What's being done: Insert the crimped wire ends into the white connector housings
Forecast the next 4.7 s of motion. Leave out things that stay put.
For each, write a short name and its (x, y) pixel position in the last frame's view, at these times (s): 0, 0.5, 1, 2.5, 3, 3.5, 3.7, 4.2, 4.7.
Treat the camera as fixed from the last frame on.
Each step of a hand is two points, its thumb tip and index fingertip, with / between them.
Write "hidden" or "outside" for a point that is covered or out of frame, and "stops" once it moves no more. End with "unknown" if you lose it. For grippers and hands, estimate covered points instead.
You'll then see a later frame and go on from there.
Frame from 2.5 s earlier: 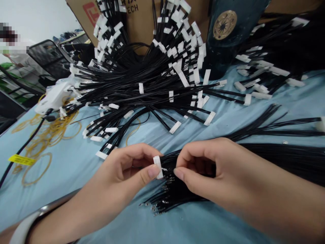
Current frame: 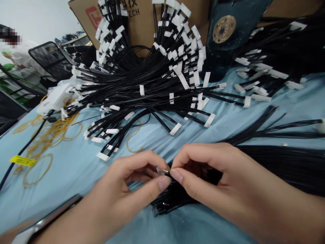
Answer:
white connector housing with black wires: (161, 174) (164, 182) (163, 182) (160, 172) (158, 168) (160, 170) (159, 169) (158, 169) (158, 166)
left hand: (171, 177)/(173, 184) (170, 174)/(171, 187) (166, 170)/(170, 185) (168, 172)/(171, 168) (164, 168)/(163, 160) (176, 160)/(174, 154) (168, 170)/(166, 162) (167, 168)/(165, 161) (166, 165)/(165, 158)
right hand: (175, 172)/(178, 190) (176, 169)/(179, 189) (177, 169)/(180, 188) (175, 171)/(184, 186) (180, 174)/(187, 192) (182, 173)/(187, 193) (181, 170)/(186, 193) (179, 166)/(185, 186) (177, 168)/(179, 187)

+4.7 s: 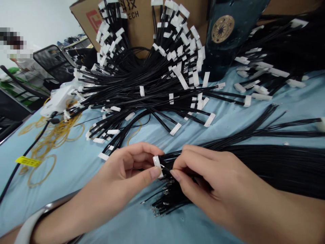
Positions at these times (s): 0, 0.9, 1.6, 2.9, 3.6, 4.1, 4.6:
white connector housing with black wires: (157, 166) (157, 168) (158, 171) (161, 175) (157, 169) stops
black wire with crimped end: (169, 171) (169, 169) (170, 175) (169, 178) hidden hidden hidden
left hand: (165, 165)/(165, 158) (167, 170)/(166, 163) (164, 173)/(170, 168) (165, 175)/(167, 173) (166, 169)/(166, 163) (165, 170)/(165, 163) (167, 170)/(168, 164)
right hand: (176, 168)/(179, 186) (179, 165)/(179, 182) (183, 170)/(180, 188) (178, 172)/(167, 176) (192, 192)/(188, 204) (182, 181)/(177, 186) (190, 170)/(184, 187)

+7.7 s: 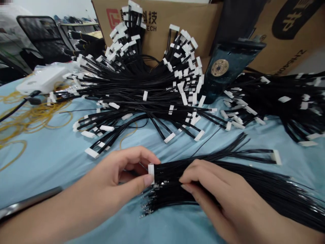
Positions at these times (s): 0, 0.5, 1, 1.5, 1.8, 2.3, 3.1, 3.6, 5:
white connector housing with black wires: (151, 173) (150, 172) (150, 172) (150, 172) (150, 174) (152, 179) (153, 181) (153, 183) (154, 185)
black wire with crimped end: (179, 182) (182, 174) (183, 173) (181, 178) (180, 178) (172, 182) (175, 186) (175, 188) (170, 182)
left hand: (156, 173)/(162, 168) (156, 172)/(161, 168) (157, 175)/(159, 170) (154, 172)/(159, 164) (155, 174)/(159, 168) (156, 181)/(163, 176) (158, 182)/(164, 179) (156, 181)/(164, 179) (157, 186)/(166, 184)
right hand: (191, 180)/(179, 190) (190, 172)/(185, 184) (191, 171)/(190, 187) (190, 177)/(187, 193) (188, 174)/(189, 192) (181, 176)/(178, 191) (189, 185)/(189, 205) (188, 186)/(191, 205) (179, 179)/(174, 194)

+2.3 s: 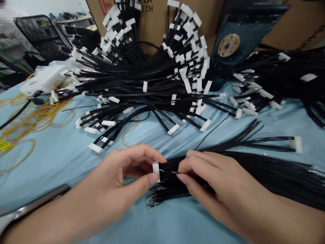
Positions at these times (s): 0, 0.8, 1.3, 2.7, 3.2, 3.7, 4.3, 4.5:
white connector housing with black wires: (156, 171) (157, 173) (156, 175) (158, 177) (158, 174) (158, 175) (160, 176) (160, 177)
black wire with crimped end: (177, 174) (180, 178) (180, 180) (174, 174) (174, 175) (177, 177) (171, 176) (171, 178)
left hand: (159, 173)/(167, 167) (161, 174)/(167, 171) (160, 173)/(168, 171) (160, 178)/(170, 176) (163, 173)/(171, 169) (162, 176)/(172, 173) stops
right hand: (186, 167)/(183, 182) (194, 176)/(195, 196) (194, 177)/(198, 197) (183, 170)/(179, 185) (191, 170)/(181, 184) (193, 175)/(186, 192) (186, 171)/(181, 191) (184, 171)/(179, 192)

